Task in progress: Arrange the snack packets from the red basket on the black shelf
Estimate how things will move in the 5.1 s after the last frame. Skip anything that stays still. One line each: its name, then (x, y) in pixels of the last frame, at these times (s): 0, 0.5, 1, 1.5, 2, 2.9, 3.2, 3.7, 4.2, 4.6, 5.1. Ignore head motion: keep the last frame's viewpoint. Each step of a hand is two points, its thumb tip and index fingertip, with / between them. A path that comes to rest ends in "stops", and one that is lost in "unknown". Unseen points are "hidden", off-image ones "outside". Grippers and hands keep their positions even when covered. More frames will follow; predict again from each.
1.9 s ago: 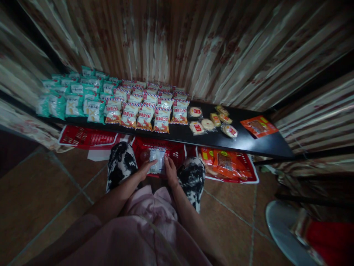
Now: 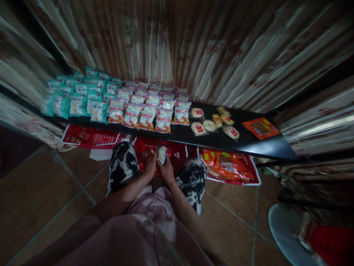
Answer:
white and orange snack packet with striped edges: (161, 155) (164, 156) (162, 161) (162, 158) (169, 155) (179, 144) (181, 138) (188, 129) (188, 124) (185, 122) (184, 120)
left hand: (155, 154)/(158, 153) (159, 157)/(158, 155) (161, 156)/(163, 158) (162, 156)/(161, 155) (167, 156)/(166, 154) (175, 145)/(175, 144) (176, 140)/(175, 141) (180, 136)/(180, 130) (183, 135)/(179, 124) stops
right hand: (158, 160)/(162, 154) (164, 161)/(165, 155) (165, 161)/(163, 157) (165, 160)/(164, 159) (171, 158)/(169, 156) (181, 151)/(179, 148) (183, 145)/(182, 142) (189, 136)/(188, 137) (189, 129)/(188, 130) (186, 127)/(187, 131) (186, 126)/(186, 129)

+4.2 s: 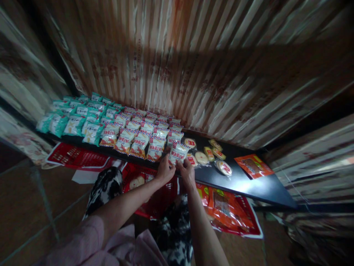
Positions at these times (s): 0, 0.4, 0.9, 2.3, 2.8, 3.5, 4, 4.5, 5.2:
white and orange snack packet with striped edges: (178, 154) (176, 153) (176, 150) (175, 147) (175, 147) (174, 148) stops
left hand: (173, 166)/(170, 154) (171, 166)/(169, 152) (171, 166)/(170, 151) (170, 168)/(174, 154) (168, 168)/(173, 155) (168, 170)/(172, 157) (160, 159)/(160, 147) stops
right hand: (179, 161)/(178, 161) (177, 158)/(178, 162) (177, 156)/(177, 159) (176, 148)/(181, 144) (176, 147)/(182, 144) (176, 150)/(185, 146) (172, 152)/(183, 147) stops

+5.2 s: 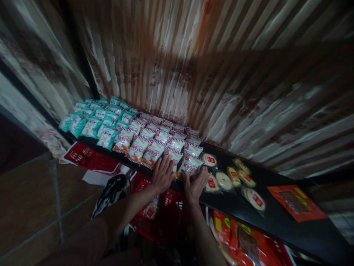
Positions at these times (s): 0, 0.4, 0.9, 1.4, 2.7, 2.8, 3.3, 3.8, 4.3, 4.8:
left hand: (173, 173)/(175, 161) (145, 166)/(144, 154) (146, 163)/(145, 152) (145, 161)/(144, 150) (140, 156)/(144, 147) (139, 156)/(144, 148) (139, 155)/(143, 147) (139, 155)/(138, 144) (136, 151)/(132, 141) (126, 137)/(120, 131)
right hand: (187, 171)/(204, 166) (164, 173)/(167, 163) (163, 171)/(165, 161) stops

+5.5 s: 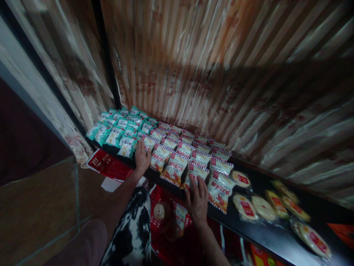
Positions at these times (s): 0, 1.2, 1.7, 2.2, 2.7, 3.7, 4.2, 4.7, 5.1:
left hand: (149, 150)/(143, 140) (181, 178)/(178, 164) (181, 175)/(179, 162) (184, 181)/(185, 168) (186, 189)/(192, 179) (187, 187)/(191, 178) (189, 190)/(193, 179) (199, 195)/(204, 184) (199, 196)/(204, 184)
right hand: (187, 189)/(192, 178) (188, 190)/(192, 178) (188, 190)/(192, 178) (189, 191)/(192, 178) (190, 191)/(197, 179) (192, 189)/(196, 176) (204, 199)/(209, 186) (220, 196)/(230, 189) (222, 193)/(232, 186)

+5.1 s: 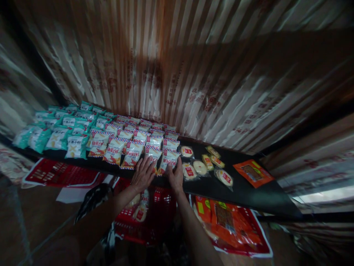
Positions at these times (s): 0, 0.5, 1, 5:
white and orange snack packet with striped edges: (142, 210) (142, 210) (142, 210) (127, 219)
left hand: (154, 173)/(156, 162) (154, 174)/(155, 162) (141, 195)/(145, 182) unknown
right hand: (170, 165)/(179, 157) (170, 168)/(179, 161) (159, 192)/(162, 182) (140, 217)/(136, 211)

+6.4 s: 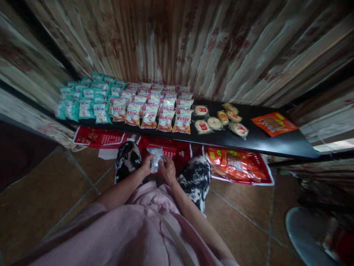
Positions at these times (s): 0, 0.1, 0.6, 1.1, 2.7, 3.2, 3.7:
white and orange snack packet with striped edges: (155, 160) (155, 159) (157, 157) (158, 155) (164, 157) stops
left hand: (155, 155)/(157, 156) (155, 154)/(157, 155) (156, 154)/(158, 154) (158, 154)/(158, 153) (161, 156)/(160, 156) (162, 155)/(161, 156) (163, 154)/(162, 154)

